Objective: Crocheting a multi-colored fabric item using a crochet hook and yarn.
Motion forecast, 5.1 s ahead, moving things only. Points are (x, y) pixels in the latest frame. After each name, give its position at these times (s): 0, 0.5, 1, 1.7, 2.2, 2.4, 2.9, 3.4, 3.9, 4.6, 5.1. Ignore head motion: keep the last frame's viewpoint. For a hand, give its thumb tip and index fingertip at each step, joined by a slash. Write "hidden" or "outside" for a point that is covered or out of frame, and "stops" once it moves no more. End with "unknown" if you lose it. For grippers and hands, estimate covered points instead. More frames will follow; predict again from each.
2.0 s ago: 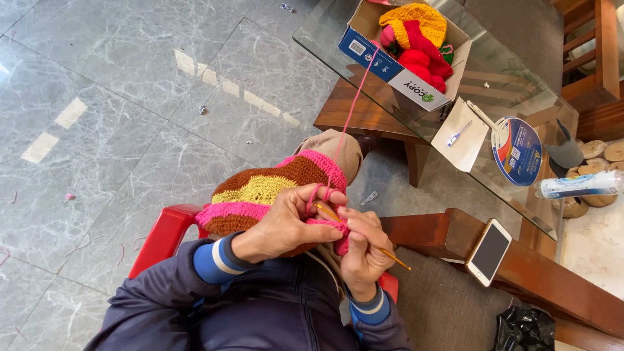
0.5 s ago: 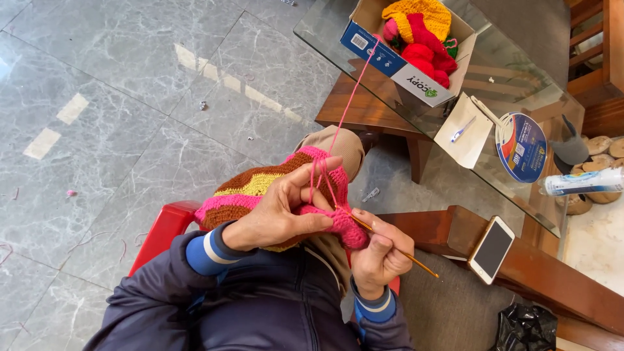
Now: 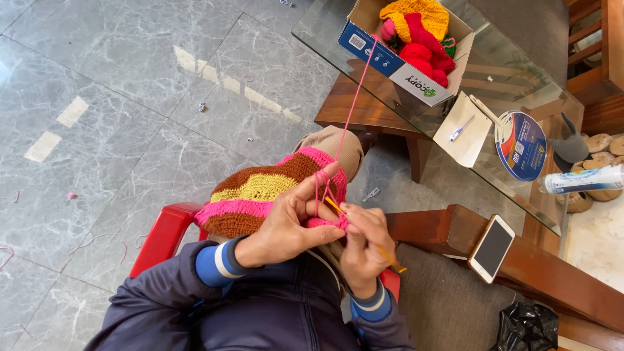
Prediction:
gold crochet hook: (365, 234) (391, 238) (397, 242) (429, 236) (385, 228) (378, 226) (395, 218) (391, 241) (367, 245) (393, 228) (390, 225)
pink, brown and yellow crocheted fabric: (273, 193) (275, 194) (282, 192) (295, 201) (278, 198) (276, 195) (280, 194) (279, 192) (279, 192) (297, 196) (278, 193)
pink yarn strand: (352, 102) (350, 104) (351, 105) (328, 102) (348, 103) (366, 103) (355, 104) (351, 104) (358, 103) (351, 104) (361, 102)
left hand: (341, 237)/(336, 168) (339, 226)/(339, 163) (323, 237)/(347, 200) (337, 229)/(317, 234) (346, 239)/(337, 159) (347, 237)/(343, 166) (339, 231)/(346, 173) (336, 222)/(342, 178) (336, 223)/(340, 175) (331, 214)/(324, 212) (342, 236)/(335, 159)
right hand: (357, 228)/(352, 218) (383, 235)/(372, 221) (399, 242)/(386, 235) (431, 232)/(412, 233) (369, 221)/(368, 213) (369, 223)/(368, 211) (407, 215)/(390, 214) (380, 234)/(370, 225) (361, 248)/(355, 231) (395, 226)/(381, 224) (388, 225)/(379, 217)

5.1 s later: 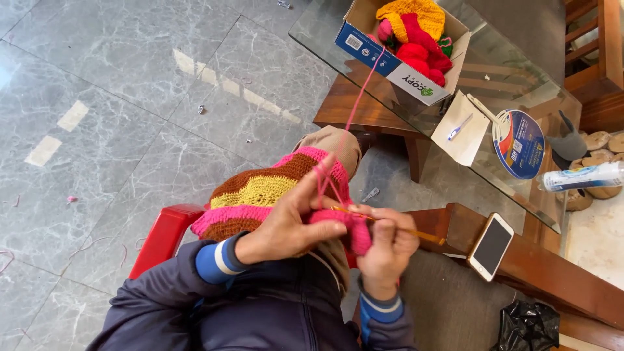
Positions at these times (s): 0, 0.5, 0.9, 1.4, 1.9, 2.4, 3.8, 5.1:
gold crochet hook: (387, 224) (367, 235) (354, 238) (396, 234) (366, 230) (352, 221) (363, 222) (375, 231)
left hand: (339, 236)/(332, 159) (337, 235)/(334, 160) (340, 237)/(335, 169) (333, 225)/(342, 178) (340, 233)/(341, 173) (332, 217)/(331, 167) (341, 222)/(344, 179) (340, 226)/(322, 143)
right hand: (385, 224)/(376, 217) (361, 235)/(355, 221) (341, 230)/(343, 221) (399, 230)/(381, 225) (356, 223)/(353, 216) (334, 228)/(332, 220) (373, 220)/(364, 216) (372, 236)/(371, 222)

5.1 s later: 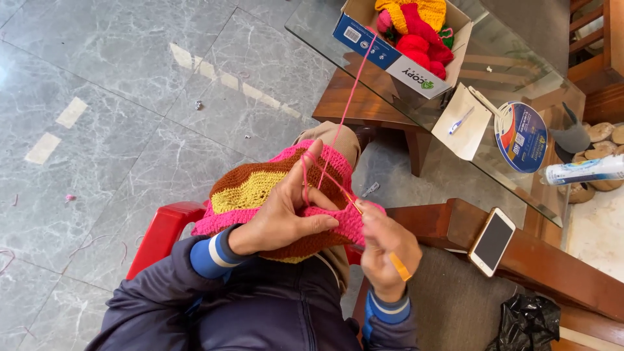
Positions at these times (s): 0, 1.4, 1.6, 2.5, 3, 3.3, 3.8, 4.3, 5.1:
gold crochet hook: (373, 229) (372, 261) (392, 243) (388, 253) (369, 236) (346, 229) (382, 253) (387, 251) (393, 221)
pink yarn strand: (349, 100) (342, 100) (339, 100) (336, 102) (349, 101) (355, 101) (343, 102) stops
left hand: (337, 224)/(319, 140) (325, 213)/(331, 170) (328, 217)/(335, 176) (325, 215)/(327, 199) (336, 222)/(312, 147) (333, 229)/(320, 153) (321, 224)/(328, 151) (327, 239)/(336, 158) (333, 230)/(341, 168)
right hand: (371, 234)/(369, 220) (364, 269)/(362, 250) (401, 248)/(380, 241) (387, 254)/(386, 240) (367, 238)/(362, 227) (350, 229)/(347, 228) (383, 258)/(380, 244) (393, 256)/(389, 244) (405, 220)/(390, 218)

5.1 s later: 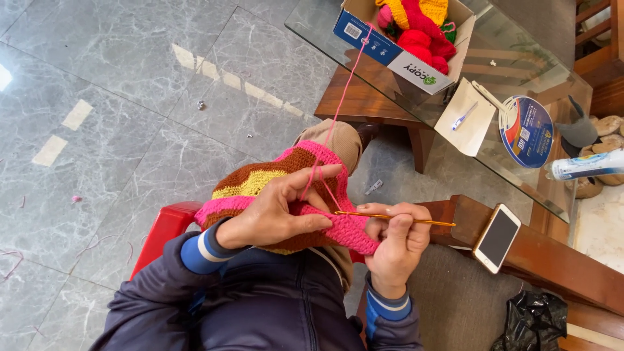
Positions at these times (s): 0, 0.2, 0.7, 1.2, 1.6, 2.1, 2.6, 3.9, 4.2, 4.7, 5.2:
gold crochet hook: (394, 218) (369, 229) (387, 218) (344, 233) (387, 235) (410, 254) (362, 246) (352, 235) (378, 250) (392, 249) (371, 226)
pink, brown and yellow crocheted fabric: (281, 193) (278, 191) (279, 192) (273, 192) (280, 192) (305, 205) (276, 193) (274, 195) (279, 194) (286, 192) (273, 192)
pink yarn strand: (342, 98) (330, 98) (334, 99) (336, 100) (330, 99) (346, 98) (349, 98) (359, 99) (353, 100) stops
left hand: (333, 228)/(341, 165) (331, 227)/(340, 166) (326, 225)/(339, 173) (326, 220)/(336, 175) (329, 222)/(338, 194) (312, 222)/(295, 237) (339, 221)/(294, 138) (339, 239)/(329, 152) (329, 229)/(338, 161) (321, 229)/(343, 174) (341, 227)/(339, 163)
right hand: (406, 218)/(391, 216) (363, 226)/(363, 219) (405, 216)/(387, 214) (339, 236)/(340, 230) (393, 240)/(386, 229) (428, 244)/(408, 243) (359, 244)/(359, 233) (343, 245)/(343, 232) (379, 255)/(377, 241) (397, 252)/(393, 242) (381, 227)/(373, 220)

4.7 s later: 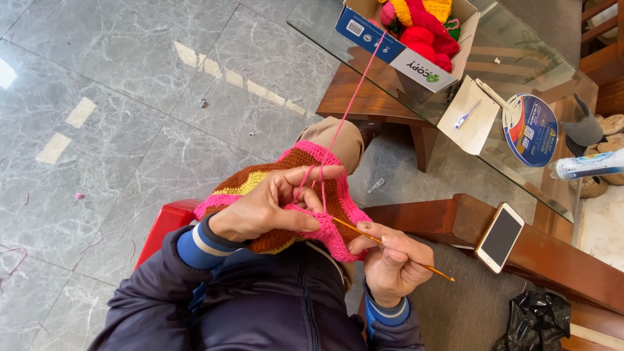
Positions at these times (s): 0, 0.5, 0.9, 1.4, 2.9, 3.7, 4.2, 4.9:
gold crochet hook: (392, 249) (370, 225) (361, 231) (388, 223) (375, 222) (367, 228) (385, 237) (361, 223)
pink, brown and yellow crocheted fabric: (285, 191) (273, 190) (276, 191) (281, 191) (277, 190) (271, 190) (279, 192) (272, 191)
left hand: (320, 227)/(342, 173) (340, 226)/(338, 161) (330, 227)/(341, 169) (323, 228)/(340, 180) (333, 232)/(340, 206) (339, 213)/(307, 140) (325, 221)/(331, 158) (335, 229)/(336, 160)
right hand: (397, 252)/(392, 242) (381, 226)/(373, 219) (356, 230)/(357, 222) (408, 222)/(388, 220) (391, 223)/(373, 220) (369, 226)/(362, 220) (390, 240)/(374, 228) (357, 231)/(353, 218)

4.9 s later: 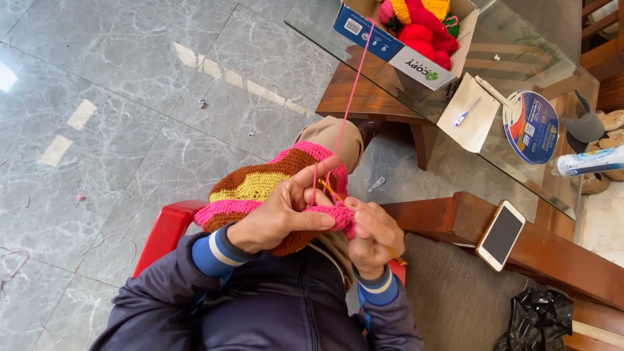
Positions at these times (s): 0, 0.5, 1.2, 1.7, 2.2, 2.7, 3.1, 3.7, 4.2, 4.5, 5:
gold crochet hook: (363, 222) (390, 228) (361, 212) (382, 215) (385, 210) (345, 236) (382, 251) (384, 252) (351, 224) (352, 226) (390, 234)
pink yarn strand: (351, 96) (346, 95) (338, 92) (332, 95) (347, 94) (345, 93) (342, 93) (342, 92) (346, 93) (351, 94) (345, 93)
left hand: (336, 228)/(337, 159) (322, 219)/(338, 168) (332, 206)/(326, 162) (327, 216)/(338, 165) (327, 219)/(338, 177) (330, 208)/(329, 161) (321, 214)/(312, 209) (322, 208)/(309, 199) (334, 214)/(324, 162) (329, 216)/(318, 143) (325, 215)/(329, 154)
right hand: (359, 231)/(355, 217) (398, 231)/(384, 222) (360, 214)/(352, 203) (381, 211)/(372, 206) (408, 209)/(388, 210) (340, 232)/(342, 225) (382, 254)/(380, 238) (388, 256)/(384, 243) (344, 219)/(344, 208) (354, 234)/(350, 225) (403, 239)/(390, 229)

